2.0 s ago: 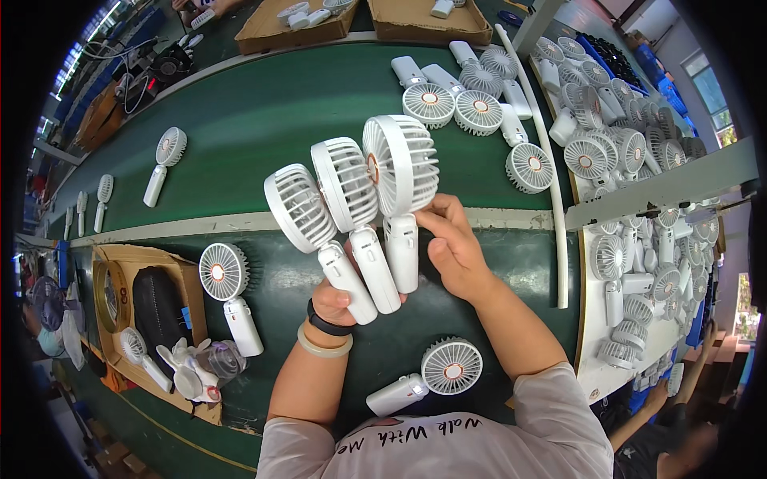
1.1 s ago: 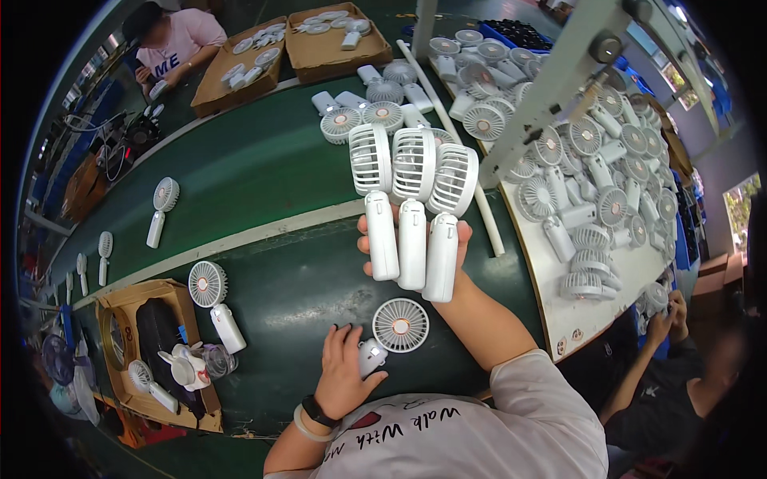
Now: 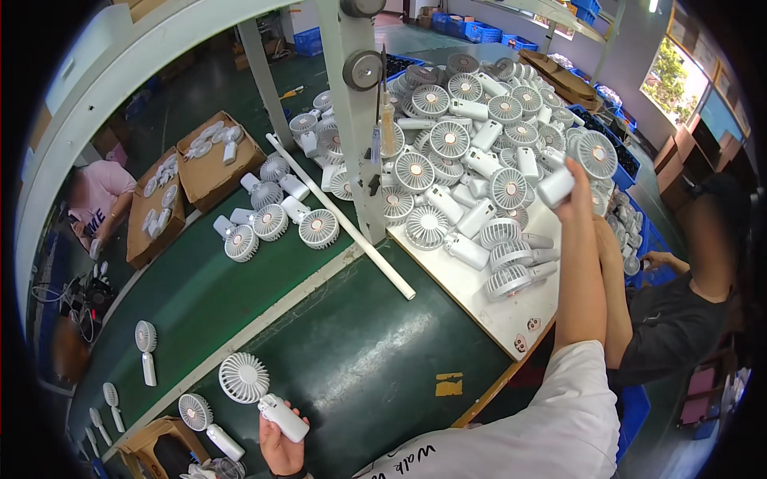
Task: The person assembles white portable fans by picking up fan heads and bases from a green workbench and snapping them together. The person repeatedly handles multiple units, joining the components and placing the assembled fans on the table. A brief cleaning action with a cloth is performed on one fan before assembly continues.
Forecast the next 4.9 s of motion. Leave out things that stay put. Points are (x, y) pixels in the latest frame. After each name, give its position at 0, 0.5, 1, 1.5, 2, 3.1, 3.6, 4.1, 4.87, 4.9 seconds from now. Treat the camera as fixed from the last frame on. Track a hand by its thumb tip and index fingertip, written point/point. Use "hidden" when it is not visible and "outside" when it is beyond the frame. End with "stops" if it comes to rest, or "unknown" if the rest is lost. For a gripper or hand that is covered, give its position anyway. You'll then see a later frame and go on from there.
bunch of white handheld fans: (578, 168) (566, 203) hidden hidden hidden hidden hidden hidden hidden hidden
white handheld fan: (259, 393) (267, 358) (255, 320) (248, 320) (246, 324) (244, 339) (227, 317) (227, 329) stops
white handheld fan: (236, 238) (236, 238) (236, 238) (236, 238) (231, 242) (245, 283) (248, 267) (254, 284) (232, 307) (232, 306)
white handheld fan: hidden hidden (603, 210) (245, 247) (217, 243) stops
left hand: (274, 421)/(269, 399) (286, 395)/(278, 361) (272, 355)/(270, 330) (248, 352)/(260, 331) (256, 356)/(255, 331) (261, 352)/(254, 335) (248, 327)/(240, 313) (268, 339)/(257, 328) (252, 349)/(253, 314) (250, 351)/(253, 316)
right hand: (569, 158)/(561, 160) (566, 197)/(565, 197) (564, 203)/(567, 190) (250, 248)/(254, 247) (236, 257)/(241, 236) (281, 273)/(255, 292) (278, 272)/(258, 282) (273, 305)/(267, 285) (273, 294)/(266, 275) (276, 283)/(270, 264)

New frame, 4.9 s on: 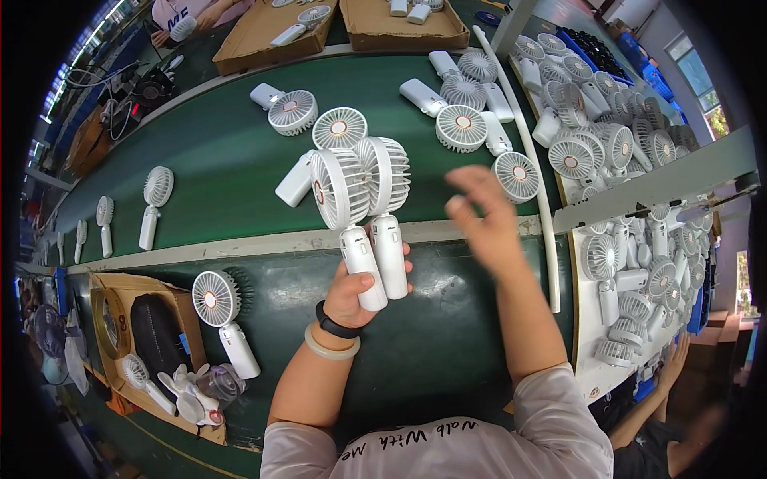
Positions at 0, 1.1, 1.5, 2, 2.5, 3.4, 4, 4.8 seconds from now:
white handheld fan: (349, 223) (334, 226) (331, 232) (351, 239) (409, 202) (459, 213) hidden hidden
white handheld fan: (385, 207) (366, 200) (365, 200) (388, 207) (442, 198) (493, 231) hidden hidden
white handheld fan: (511, 163) (445, 196) (451, 192) (440, 194) (480, 205) (495, 237) hidden hidden
left hand: (369, 279)/(382, 222) (387, 280)/(379, 224) (395, 284)/(378, 223) (412, 295)/(399, 230) (426, 289)/(401, 221) (418, 287)/(419, 256) (384, 363)/(393, 352) (369, 380)/(375, 368)
right hand: (450, 207)/(454, 178) (439, 240)/(434, 213) (443, 229)/(437, 203) (427, 247)/(422, 203) (509, 228)/(427, 209) (475, 280)/(458, 248) (694, 300)/(686, 294) (667, 288)/(693, 269)

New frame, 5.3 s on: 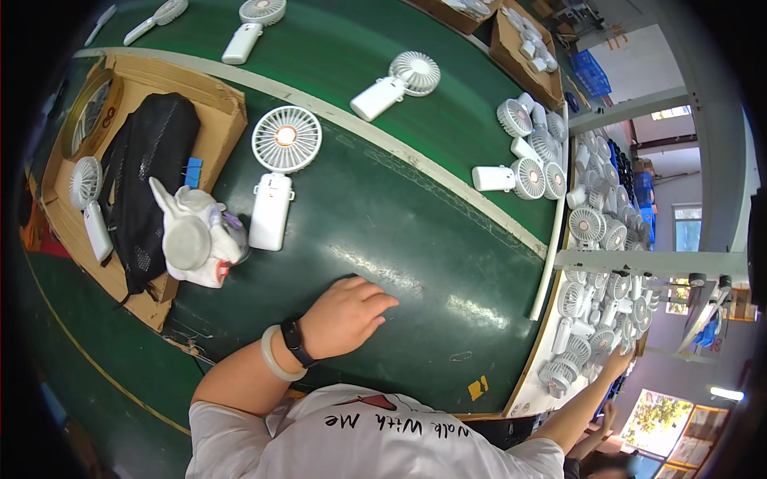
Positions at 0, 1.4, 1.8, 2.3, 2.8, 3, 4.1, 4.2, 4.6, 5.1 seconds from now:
white handheld fan: (254, 24) (443, 106) (448, 103) (455, 168) (455, 175) (454, 177) (472, 185) (472, 187) (493, 190) (524, 194)
white handheld fan: (158, 18) (158, 18) (158, 18) (158, 18) (158, 18) (158, 18) (309, 49) (304, 48) (350, 105) (327, 177)
left hand: (379, 320)/(394, 304) (401, 138)/(390, 96) (427, 122)/(407, 100) (457, 225)/(449, 184) (435, 227)/(436, 204) (440, 244)/(430, 200) (375, 127)/(358, 86) (358, 101)/(332, 66) (420, 148)/(436, 149) (432, 247)/(418, 195)
right hand: (622, 344)/(634, 344) (448, 216)/(445, 200) (444, 217)/(442, 203) (456, 213)/(452, 193) (460, 214)/(451, 187) (462, 214)/(452, 191) (446, 213)/(449, 188) (444, 213)/(448, 189) (455, 208)/(457, 189) (475, 214)/(471, 191)

